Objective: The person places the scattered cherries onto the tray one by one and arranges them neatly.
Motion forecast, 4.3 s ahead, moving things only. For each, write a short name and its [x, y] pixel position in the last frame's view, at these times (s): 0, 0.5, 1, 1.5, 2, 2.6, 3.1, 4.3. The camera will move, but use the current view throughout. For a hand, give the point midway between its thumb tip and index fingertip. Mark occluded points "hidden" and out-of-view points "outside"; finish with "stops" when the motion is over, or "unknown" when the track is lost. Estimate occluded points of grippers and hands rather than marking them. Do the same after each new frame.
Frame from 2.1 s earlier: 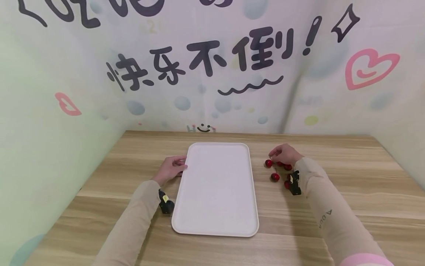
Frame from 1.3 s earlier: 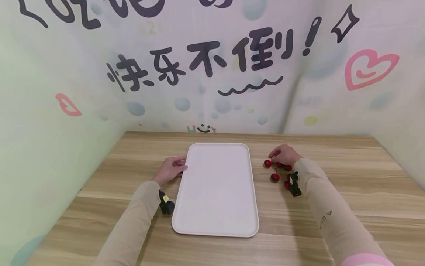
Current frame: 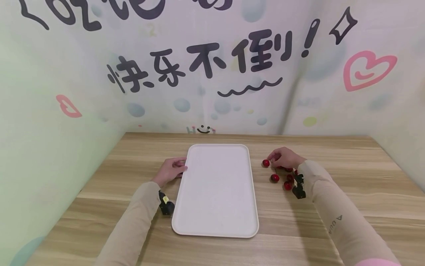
red cherry with stem: hidden hidden hidden hidden [274, 162] [258, 166] [236, 165] [200, 166]
right hand: [270, 163] [269, 159] [270, 159] [267, 159] [264, 156] [252, 156] [231, 155] [198, 157]

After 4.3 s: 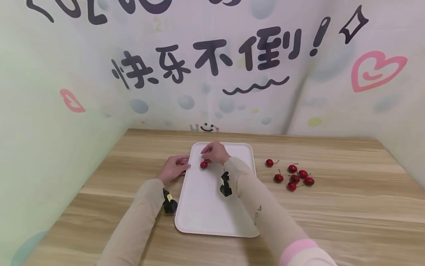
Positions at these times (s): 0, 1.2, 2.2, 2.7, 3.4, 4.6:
right hand: [201, 156] [201, 160] [215, 147] [251, 148] [291, 154] [293, 163]

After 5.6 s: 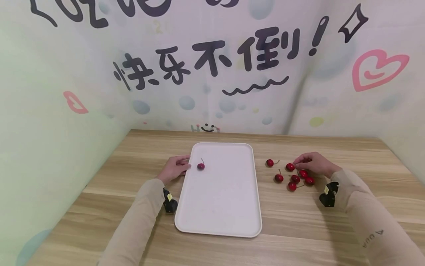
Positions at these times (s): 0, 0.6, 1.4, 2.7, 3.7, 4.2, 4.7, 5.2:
red cherry with stem: [290, 167] [288, 167] [285, 166] [265, 161] [227, 161] [217, 165] [212, 167] [212, 167]
right hand: [294, 165] [291, 162] [285, 160] [262, 154] [224, 155] [214, 158] [211, 160] [210, 162]

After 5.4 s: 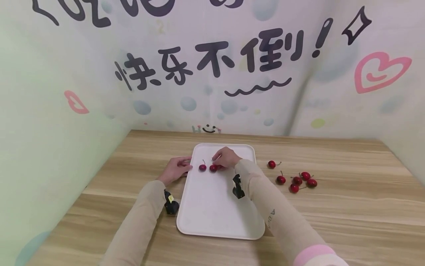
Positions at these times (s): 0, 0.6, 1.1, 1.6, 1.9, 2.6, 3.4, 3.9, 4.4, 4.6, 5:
right hand: [212, 162] [214, 163] [214, 162] [215, 160] [225, 154] [262, 152] [277, 160] [275, 165] stops

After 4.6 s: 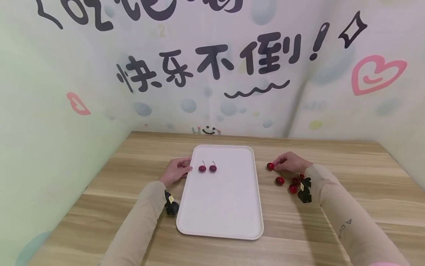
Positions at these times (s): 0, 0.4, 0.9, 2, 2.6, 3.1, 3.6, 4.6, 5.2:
red cherry with stem: [270, 166] [269, 166] [270, 164] [266, 164] [265, 163] [265, 163] [267, 165] [259, 167] [246, 165]
right hand: [272, 168] [272, 169] [273, 167] [269, 164] [265, 160] [264, 158] [265, 158] [255, 159] [242, 158]

